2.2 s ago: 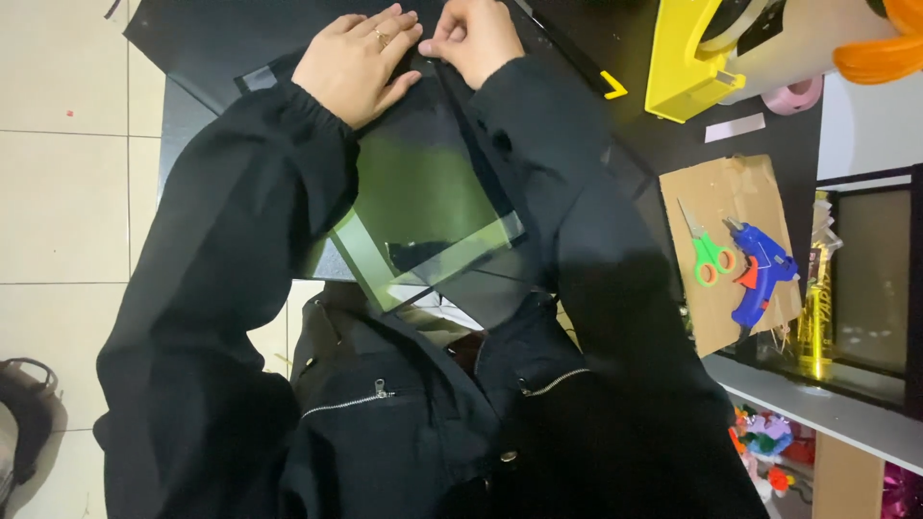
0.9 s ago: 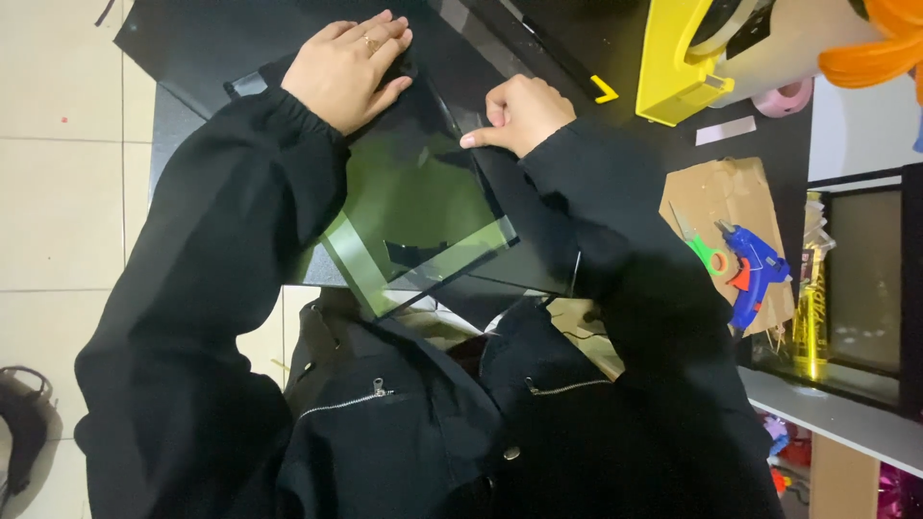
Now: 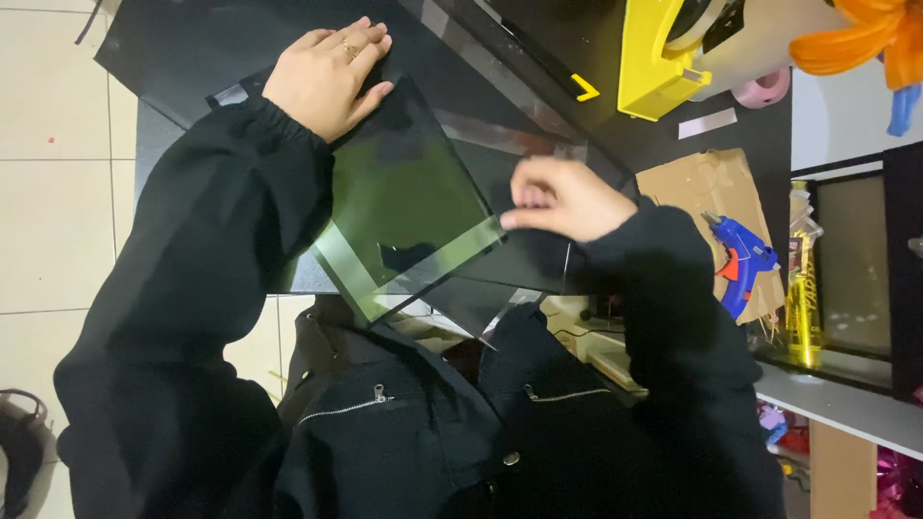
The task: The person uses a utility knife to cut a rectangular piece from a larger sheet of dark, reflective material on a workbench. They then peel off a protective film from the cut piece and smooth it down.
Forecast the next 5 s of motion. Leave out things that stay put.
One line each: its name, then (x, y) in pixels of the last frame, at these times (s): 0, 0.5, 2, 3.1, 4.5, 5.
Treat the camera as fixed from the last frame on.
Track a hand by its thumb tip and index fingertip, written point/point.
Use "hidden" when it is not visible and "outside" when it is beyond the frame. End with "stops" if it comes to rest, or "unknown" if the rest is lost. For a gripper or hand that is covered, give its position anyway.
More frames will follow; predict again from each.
black and yellow utility knife: (542, 55) (542, 55) (542, 55) (542, 55) (532, 54) (601, 131)
left hand: (389, 82)/(386, 38) (388, 86)/(384, 37) (422, 146)/(425, 96) (418, 85)/outside (444, 166)/(430, 87) (444, 171)/(429, 89)
right hand: (506, 223)/(525, 209) (371, 206)/(397, 107) (422, 249)/(449, 154) (424, 252)/(451, 157) (532, 73)/(542, 28) (601, 131)/(593, 99)

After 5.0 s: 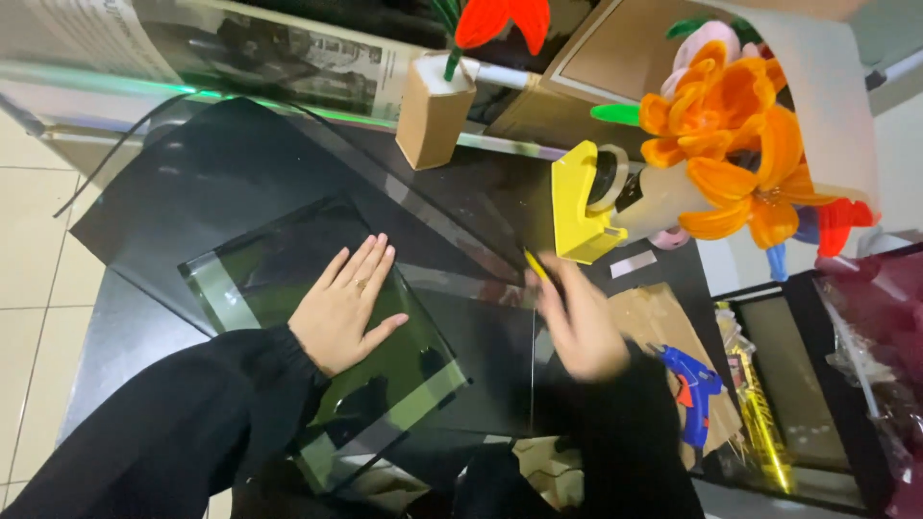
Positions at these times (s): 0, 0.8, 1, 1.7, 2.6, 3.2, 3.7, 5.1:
black and yellow utility knife: (545, 280) (531, 423) (526, 416) (525, 419) (514, 421) (510, 413) (513, 411) (516, 401)
left hand: (408, 322)/(394, 252) (417, 333)/(397, 253) (421, 347)/(398, 253) (427, 346)/(392, 277) (424, 408)/(464, 369) (425, 416)/(462, 364) stops
right hand: (545, 286)/(535, 260) (545, 431)/(535, 410) (537, 430)/(528, 411) (527, 435)/(523, 414) (519, 431)/(509, 417) (523, 432)/(509, 412) (521, 427)/(508, 409) (535, 417)/(512, 403)

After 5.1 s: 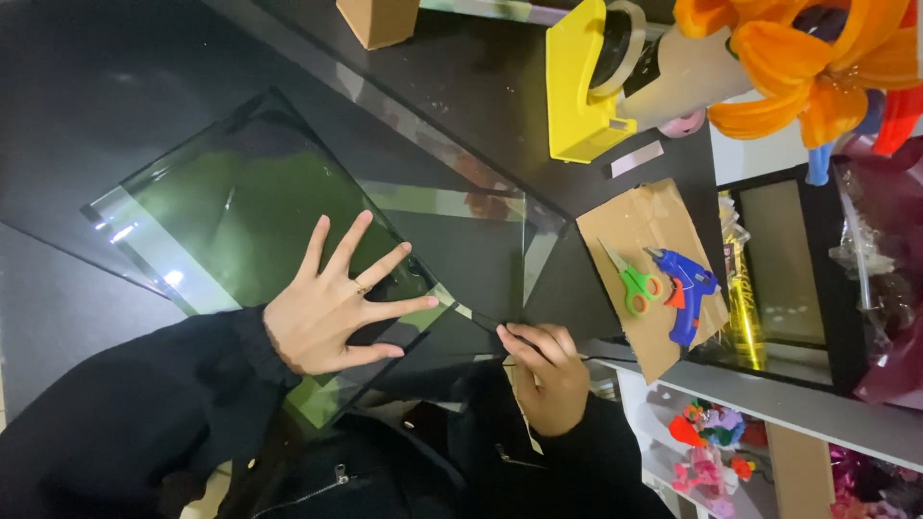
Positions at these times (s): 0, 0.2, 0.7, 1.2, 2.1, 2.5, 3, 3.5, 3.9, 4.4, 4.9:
black and yellow utility knife: (503, 332) (502, 329) (506, 318) (507, 307) (497, 294) (488, 278) (481, 268) (479, 266) (468, 251) stops
left hand: (404, 361)/(443, 302) (404, 362)/(442, 303) (402, 364)/(441, 305) (403, 362)/(439, 304) (403, 361)/(437, 301) (402, 360)/(437, 300) (402, 361)/(434, 302) (399, 356)/(430, 300) (398, 357)/(428, 303) (401, 365)/(423, 302) (381, 269)/(372, 219)
right hand: (523, 344)/(499, 332) (523, 346)/(496, 330) (522, 328)/(497, 317) (507, 313)/(490, 303) (498, 295)/(478, 289) (503, 283)/(471, 277) (486, 275)/(463, 268) (486, 275)/(458, 270) (465, 259)/(447, 254) (415, 306)/(407, 288) (418, 310)/(414, 286)

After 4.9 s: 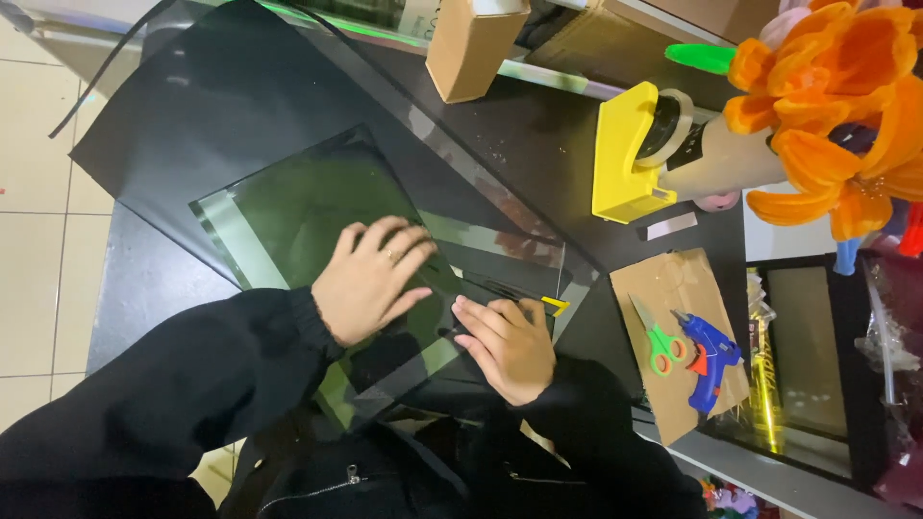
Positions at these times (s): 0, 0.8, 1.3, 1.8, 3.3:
black and yellow utility knife: (511, 293) (511, 293) (507, 287) (501, 263) (479, 213)
left hand: (431, 293)/(429, 247) (445, 283)/(396, 201) (444, 285)/(394, 191) (445, 288)/(392, 192) (442, 267)/(375, 163)
right hand: (457, 336)/(456, 313) (460, 341)/(455, 312) (498, 298)/(487, 286) (504, 266)/(476, 261) (478, 221)/(453, 214)

